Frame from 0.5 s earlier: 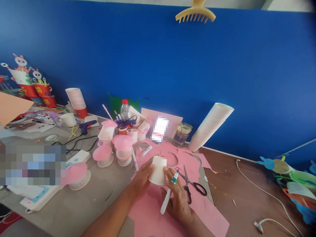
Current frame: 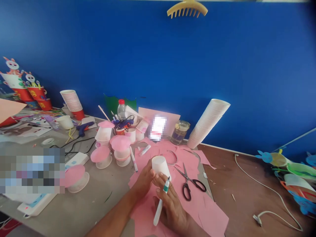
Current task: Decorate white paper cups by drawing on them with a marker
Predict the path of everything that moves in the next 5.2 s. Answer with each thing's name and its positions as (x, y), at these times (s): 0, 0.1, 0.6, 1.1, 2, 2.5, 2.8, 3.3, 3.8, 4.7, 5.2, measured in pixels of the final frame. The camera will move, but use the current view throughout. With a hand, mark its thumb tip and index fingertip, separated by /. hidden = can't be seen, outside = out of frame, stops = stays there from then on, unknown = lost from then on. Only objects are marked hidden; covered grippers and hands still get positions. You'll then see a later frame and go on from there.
white marker with green tip: (161, 202) (162, 203) (165, 204) (182, 199) (177, 193) (177, 193) (176, 194) (174, 194) (177, 197) (178, 192) (180, 195)
left hand: (154, 170)/(163, 169) (157, 170)/(163, 169) (155, 172)/(165, 173) (152, 165)/(162, 166) (155, 166)/(160, 162) stops
right hand: (161, 197)/(156, 189) (161, 198)/(157, 191) (164, 198)/(162, 189) (174, 203)/(176, 181) (173, 196)/(168, 176) (171, 187)/(165, 179) (170, 188)/(163, 180) (169, 188)/(163, 181) (171, 190)/(164, 182) (173, 185)/(166, 179) (173, 188)/(165, 182)

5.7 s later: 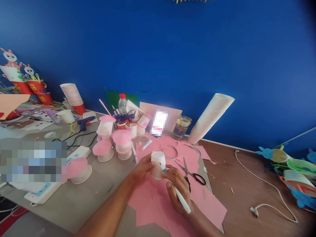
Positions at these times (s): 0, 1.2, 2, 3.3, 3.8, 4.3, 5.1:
white marker with green tip: (175, 189) (179, 185) (183, 182) (178, 187) (177, 187) (181, 184) (179, 187)
left hand: (156, 162)/(162, 157) (156, 162)/(161, 155) (153, 157)/(160, 153) (160, 165)/(163, 154) (163, 170)/(166, 161) (158, 165)/(161, 154) (162, 166)/(165, 155)
right hand: (169, 182)/(162, 176) (173, 178)/(166, 173) (176, 179)/(172, 167) (171, 182)/(170, 170) (171, 183)/(170, 172) (176, 179)/(177, 167) (173, 182)/(166, 174)

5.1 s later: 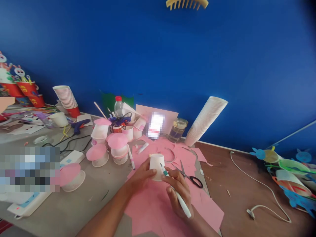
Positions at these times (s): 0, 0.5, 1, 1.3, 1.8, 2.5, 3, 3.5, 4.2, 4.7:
white marker with green tip: (176, 192) (173, 191) (171, 190) (171, 189) (171, 188) (173, 189) (175, 186) (177, 184) (171, 191) (175, 187)
right hand: (170, 186)/(163, 178) (166, 180)/(161, 175) (165, 178)/(160, 175) (165, 177)/(159, 174) (164, 176)/(159, 174) (166, 176)/(161, 175) (168, 175)/(163, 173) (170, 173)/(165, 172) (164, 179)/(160, 178) (168, 175)/(163, 174)

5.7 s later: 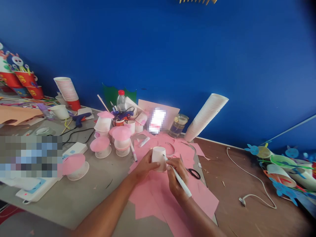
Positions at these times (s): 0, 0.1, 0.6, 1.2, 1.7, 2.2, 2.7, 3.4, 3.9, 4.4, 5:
white marker with green tip: (177, 176) (178, 175) (176, 177) (181, 172) (172, 175) (172, 174) (170, 175) (169, 179) (172, 178) stops
right hand: (170, 166)/(166, 164) (171, 166)/(167, 164) (169, 167)/(165, 165) (175, 166)/(174, 157) (165, 170)/(167, 162) (164, 170)/(166, 163) (164, 170)/(167, 162) (163, 174)/(162, 167) (166, 176)/(167, 165) (166, 176)/(163, 162) (167, 170)/(165, 164)

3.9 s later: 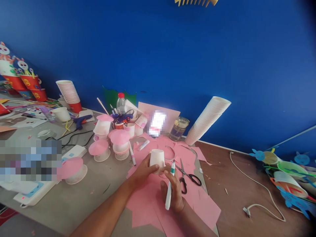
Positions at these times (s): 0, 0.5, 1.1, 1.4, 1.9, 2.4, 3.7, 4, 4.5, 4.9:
white marker with green tip: (170, 186) (170, 186) (170, 185) (170, 185) (170, 185) (172, 184) (174, 184) (173, 184) (175, 181) (176, 179)
right hand: (164, 182)/(165, 172) (164, 183)/(161, 169) (166, 177)/(163, 171) (166, 176)/(162, 170) (166, 176)/(162, 170) (167, 174)/(164, 170) (168, 175)/(165, 171) (167, 174)/(164, 170) (169, 172)/(166, 167) (170, 171)/(167, 165)

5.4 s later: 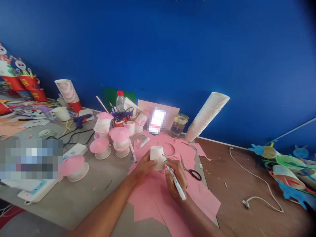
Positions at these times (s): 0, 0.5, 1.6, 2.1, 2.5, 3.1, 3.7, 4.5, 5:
white marker with green tip: (174, 177) (170, 179) (175, 175) (172, 178) (173, 177) (173, 177) (174, 175) (168, 178) (167, 180)
right hand: (169, 170)/(166, 164) (165, 171)/(161, 166) (169, 167)/(166, 163) (167, 170)/(164, 165) (167, 169)/(163, 164) (167, 169)/(164, 163) (169, 171)/(168, 161) (163, 171)/(161, 165) (162, 173)/(160, 165)

